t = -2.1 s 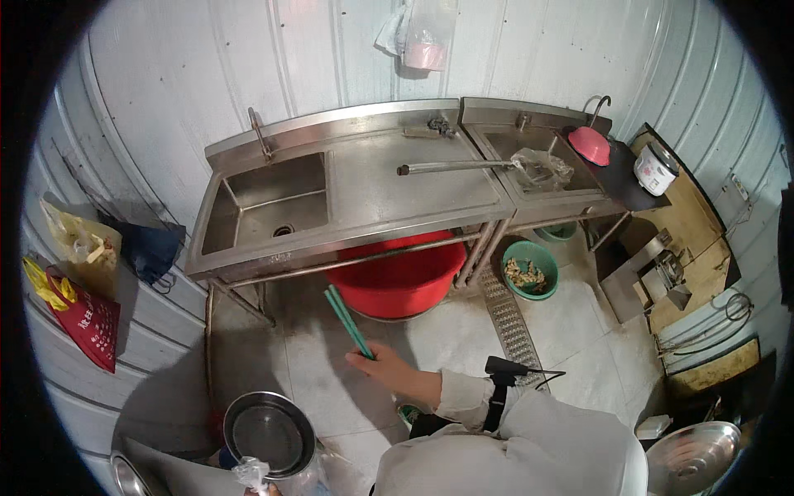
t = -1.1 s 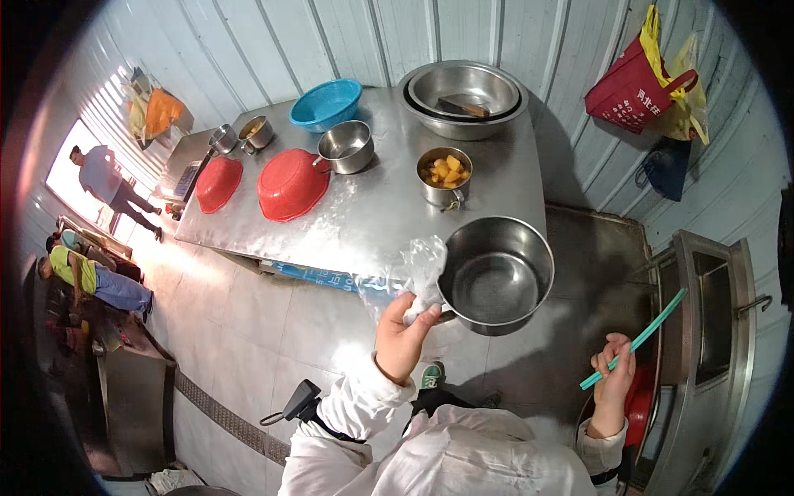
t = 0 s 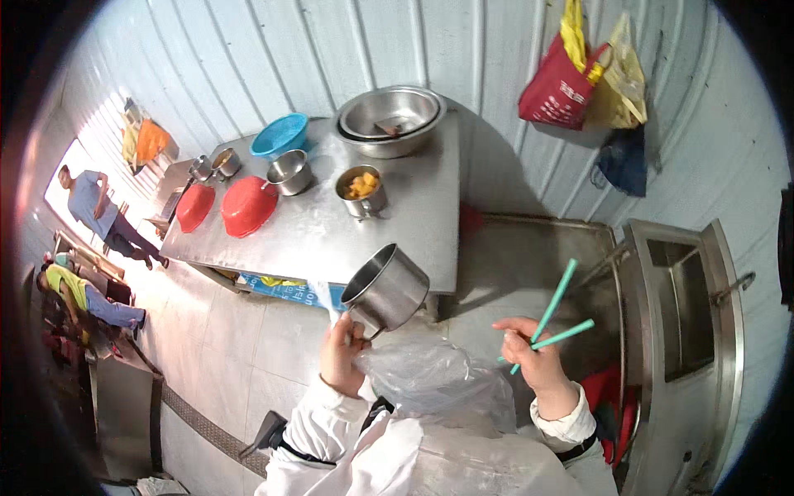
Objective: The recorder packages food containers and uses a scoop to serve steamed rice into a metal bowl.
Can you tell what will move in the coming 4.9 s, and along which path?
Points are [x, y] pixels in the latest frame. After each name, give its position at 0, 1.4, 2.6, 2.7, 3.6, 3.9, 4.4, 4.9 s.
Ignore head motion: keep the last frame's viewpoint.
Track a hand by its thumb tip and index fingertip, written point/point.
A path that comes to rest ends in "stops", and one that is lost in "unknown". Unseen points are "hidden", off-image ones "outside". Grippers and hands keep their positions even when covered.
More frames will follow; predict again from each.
steel mug with sticker: [387, 288] [116, 285] [122, 265] [114, 269] [103, 249] [104, 244] [107, 211] [118, 208]
clear plastic bag: [428, 376] [130, 304] [126, 263] [120, 263] [109, 248] [110, 243] [110, 215] [122, 209]
pair of green chopsticks: [546, 325] [160, 198] [128, 239] [119, 249] [109, 221] [106, 219] [113, 194] [116, 186]
steel bowl with handle: [289, 172] [150, 215] [126, 243] [118, 250] [109, 236] [110, 233] [112, 203] [122, 197]
left hand: [346, 316]/[350, 325] [122, 293]/[125, 291] [125, 255]/[128, 255] [118, 260]/[120, 259] [106, 247]/[107, 248] [108, 240]/[109, 241] [110, 208]/[111, 209] [121, 202]/[121, 202]
right hand: [506, 337]/[497, 334] [162, 214]/[161, 206] [129, 241]/[133, 236] [121, 247]/[124, 244] [109, 221]/[108, 223] [107, 219]/[105, 221] [113, 194]/[112, 196] [116, 186]/[116, 188]

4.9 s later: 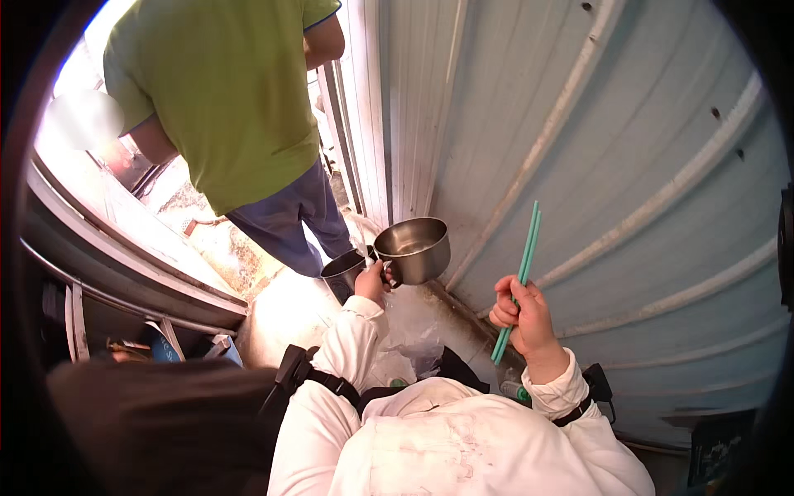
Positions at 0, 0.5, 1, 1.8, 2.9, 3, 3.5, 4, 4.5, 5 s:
steel mug with sticker: [344, 275] [236, 240] [228, 174] [268, 67] [338, 31] [358, 31] [388, 61] [386, 60] [381, 52] [379, 58]
clear plastic bag: [409, 347] [285, 271] [244, 200] [251, 97] [309, 47] [318, 48] [343, 68] [346, 64] stops
pair of green chopsticks: [519, 283] [332, 146] [302, 101] [349, 60] [380, 53] [379, 49] [388, 58] [358, 72] [349, 70] [354, 62]
steel bowl with handle: [412, 250] [292, 222] [269, 172] [289, 79] [337, 42] [354, 43] [368, 68] stops
turquoise tap handle: hidden hidden hidden [376, 35] [379, 46] [379, 42] [379, 53] [379, 41] stops
left hand: [379, 260]/[384, 263] [265, 237]/[270, 244] [246, 184]/[244, 187] [266, 84]/[266, 85] [329, 39]/[332, 41] [347, 40]/[350, 43] [372, 64]/[376, 69] [373, 65]/[372, 67] [369, 58]/[368, 59] [359, 65]/[360, 68]
right hand: [517, 280]/[502, 290] [327, 151]/[321, 163] [294, 108]/[292, 109] [346, 58]/[352, 58] [385, 48]/[390, 47] [383, 46]/[387, 46] [375, 61]/[387, 60] [366, 71]/[366, 70] [355, 67]/[353, 70] [363, 60]/[358, 61]

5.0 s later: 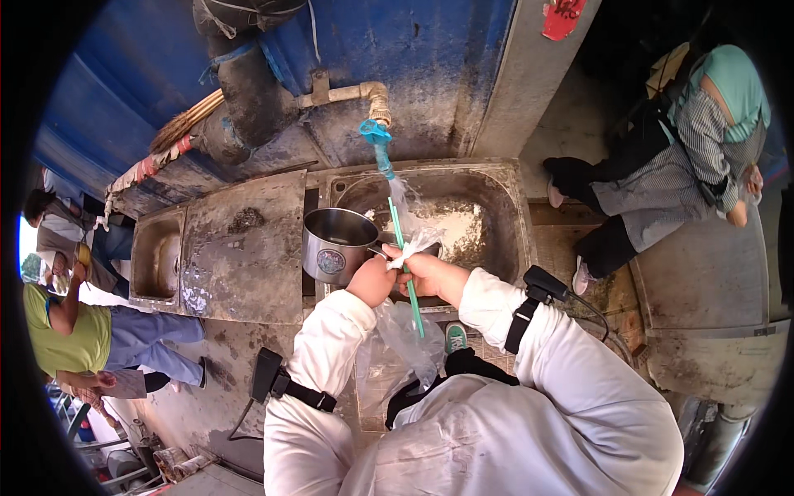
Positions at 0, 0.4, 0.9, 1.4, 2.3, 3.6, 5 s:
steel mug with sticker: [339, 246] [360, 228] [410, 244] [444, 263] [416, 252] [442, 237] hidden
clear plastic bag: [399, 347] [390, 340] [353, 228] [341, 368] [486, 393] [381, 206] [658, 155]
pair of green chopsticks: [406, 267] [416, 228] [411, 199] [436, 206] [439, 199] [470, 183] [651, 141]
steel bowl with handle: [415, 211] [418, 193] [422, 172] [426, 193] [408, 182] [465, 159] [665, 132]
left hand: [391, 272]/[391, 269] [397, 279]/[390, 270] [343, 169]/[349, 150] [265, 363]/[262, 372] [453, 424]/[466, 417] [351, 167]/[355, 161] [645, 147]/[652, 153]
right hand: [386, 247]/[391, 265] [395, 234]/[400, 241] [422, 220]/[430, 208] [434, 215]/[433, 211] [435, 202]/[436, 198] [465, 183]/[464, 181] [650, 150]/[645, 150]

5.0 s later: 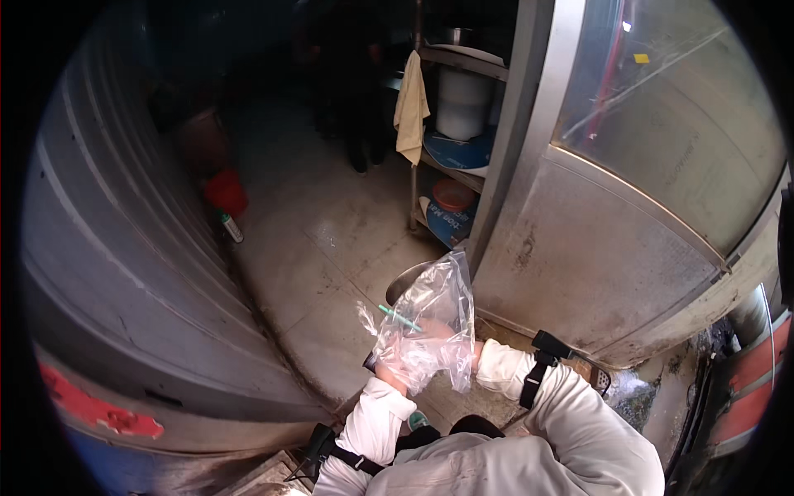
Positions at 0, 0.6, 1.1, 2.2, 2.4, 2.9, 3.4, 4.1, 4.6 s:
steel mug with sticker: hidden [277, 150] [282, 128] [298, 122] [299, 124] [300, 129] [301, 134] [251, 114] [242, 97]
clear plastic bag: [428, 322] [287, 177] [286, 146] [304, 130] [303, 130] [302, 133] [300, 136] [261, 117] [246, 98]
pair of green chopsticks: [403, 320] [362, 171] [360, 128] [432, 60] [430, 67] [424, 68] [410, 91] [300, 89] [232, 101]
steel bowl with handle: [414, 288] [354, 161] [357, 119] [418, 57] [419, 61] [416, 65] [411, 67] hidden hidden
left hand: [399, 337]/[416, 330] [276, 168]/[275, 171] [277, 137]/[276, 136] [303, 117]/[298, 119] [316, 111]/[310, 113] [322, 107]/[316, 111] [301, 133]/[295, 137] [255, 116]/[252, 118] [240, 99]/[241, 101]
right hand: [406, 340]/[400, 342] [351, 175]/[357, 176] [353, 129]/[359, 130] [425, 62]/[425, 66] [425, 68]/[425, 72] [420, 69]/[421, 73] [407, 89]/[406, 90] [300, 89]/[299, 91] [245, 99]/[243, 101]

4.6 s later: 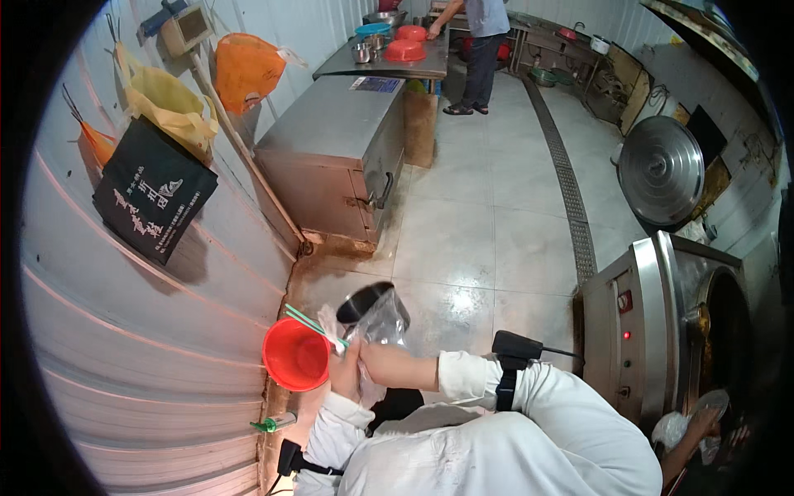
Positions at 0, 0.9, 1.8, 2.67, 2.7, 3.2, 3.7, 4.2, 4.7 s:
steel mug with sticker: [372, 312] [354, 171] [378, 180] [383, 206] [384, 206] [358, 171] [362, 201] [383, 201] [393, 180]
clear plastic bag: [378, 337] [389, 202] [396, 180] [420, 189] [424, 187] [386, 193] [385, 209] [410, 194] [413, 186]
pair of green chopsticks: [318, 329] [366, 181] [371, 208] [385, 203] [389, 202] [367, 192] [347, 218] [380, 206] [370, 195]
steel steamer cabinet door: [387, 167] [387, 167] [387, 167] [387, 167] [387, 167] [387, 167] [387, 167] [380, 175] [421, 135]
left hand: [349, 339]/[357, 335] [367, 187]/[362, 191] [396, 194]/[397, 195] [395, 188]/[396, 190] [395, 191]/[396, 193] [389, 191]/[379, 191] [372, 212]/[363, 211] [391, 195]/[399, 206] [374, 193]/[388, 193]
right hand: [367, 361]/[359, 352] [404, 225]/[402, 228] [420, 166]/[411, 168] [414, 180]/[409, 184] [412, 183]/[407, 188] [387, 157]/[380, 155] [384, 163]/[378, 163] [380, 188]/[380, 186] [453, 159]/[453, 165]

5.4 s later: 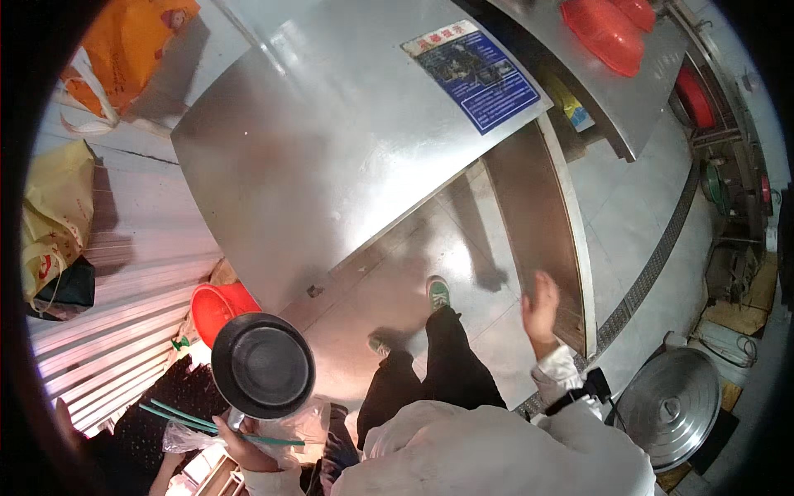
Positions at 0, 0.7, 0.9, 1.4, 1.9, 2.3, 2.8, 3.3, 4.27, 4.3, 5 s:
steel mug with sticker: [263, 365] [249, 442] [238, 403] [244, 330] [262, 288] [215, 209] [166, 166] [208, 151] [238, 140] [238, 140] hidden
clear plastic bag: [273, 434] [270, 470] [270, 478] [245, 391] [271, 319] [213, 230] [156, 183] [208, 171] [258, 142] [260, 141] hidden
pair of green chopsticks: [217, 427] outside [254, 475] [244, 380] [254, 336] [189, 260] [133, 207] [187, 184] [234, 137] [234, 138] hidden
metal tray of steamed rice: hidden hidden hidden [326, 98] [316, 64] [298, 71] [287, 71] [288, 68] [289, 74] stops
left hand: [210, 416]/[236, 414] [213, 407]/[224, 387] [226, 412]/[234, 396] [238, 371]/[249, 359] [247, 330]/[264, 322] [185, 253]/[204, 249] [131, 201]/[149, 199] [191, 174]/[200, 178] [253, 126]/[257, 132] [253, 128]/[257, 133] [247, 135]/[250, 139]
right hand: [529, 294]/[536, 275] [357, 246]/[355, 250] [335, 224]/[335, 229] [324, 108]/[322, 115] [307, 71]/[305, 73] [310, 89]/[311, 89] [307, 96]/[309, 96] [308, 86]/[307, 85] [314, 83]/[314, 83] [320, 82]/[319, 83] [364, 43]/[366, 44]

